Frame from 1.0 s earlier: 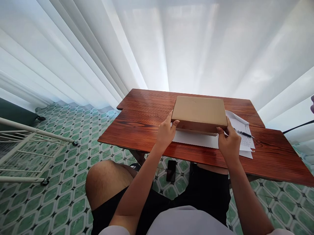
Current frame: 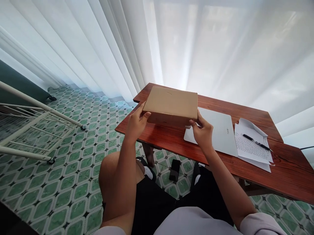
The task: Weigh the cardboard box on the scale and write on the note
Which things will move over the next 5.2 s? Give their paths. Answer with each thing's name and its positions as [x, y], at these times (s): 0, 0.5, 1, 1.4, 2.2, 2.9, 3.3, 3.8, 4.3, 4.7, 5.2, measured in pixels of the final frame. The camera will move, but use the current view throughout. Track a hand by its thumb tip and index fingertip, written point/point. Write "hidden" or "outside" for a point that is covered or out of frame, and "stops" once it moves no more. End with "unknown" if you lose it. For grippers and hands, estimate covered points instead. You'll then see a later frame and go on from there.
brown cardboard box: [171, 106] [163, 112] stops
black pen: [256, 142] [256, 142] [256, 142] [256, 142] [256, 142] [256, 142] [255, 140] [285, 156] [288, 162] [282, 160] [284, 159]
left hand: [152, 110]/[148, 101] [146, 114]/[143, 106] [144, 117]/[141, 110] [144, 118]/[135, 106] [235, 155]/[246, 148] [255, 172]/[257, 159] [254, 172]/[254, 163] [254, 172]/[254, 162] [254, 172]/[255, 165] stops
right hand: [191, 120]/[195, 109] [181, 124]/[185, 114] [180, 125]/[184, 114] [181, 127]/[186, 114] [257, 133]/[258, 126] [256, 145]/[256, 143] [256, 143]/[257, 144] [273, 149]/[263, 146] [256, 150]/[261, 158] stops

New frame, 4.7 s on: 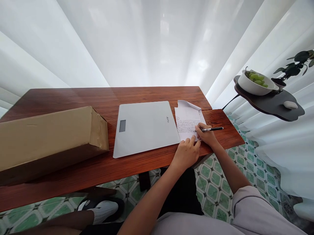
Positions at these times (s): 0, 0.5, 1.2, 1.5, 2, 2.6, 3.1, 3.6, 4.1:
black pen: [210, 130] [211, 129] [211, 128] [210, 128] [203, 126] [134, 135] [81, 158] [85, 161] [91, 157]
left hand: [197, 148]/[198, 142] [197, 148]/[197, 142] [198, 149]/[197, 144] [198, 148]/[198, 144] [193, 190]/[189, 193] [157, 182]/[159, 180] [151, 189]/[150, 189] [99, 202]/[99, 198] outside
right hand: [195, 126]/[199, 133] [195, 126]/[199, 132] [196, 126]/[199, 132] [196, 126]/[199, 132] [190, 121]/[195, 126] [124, 125]/[125, 126] [70, 163]/[71, 125] [80, 155]/[80, 129] [75, 154]/[104, 116]

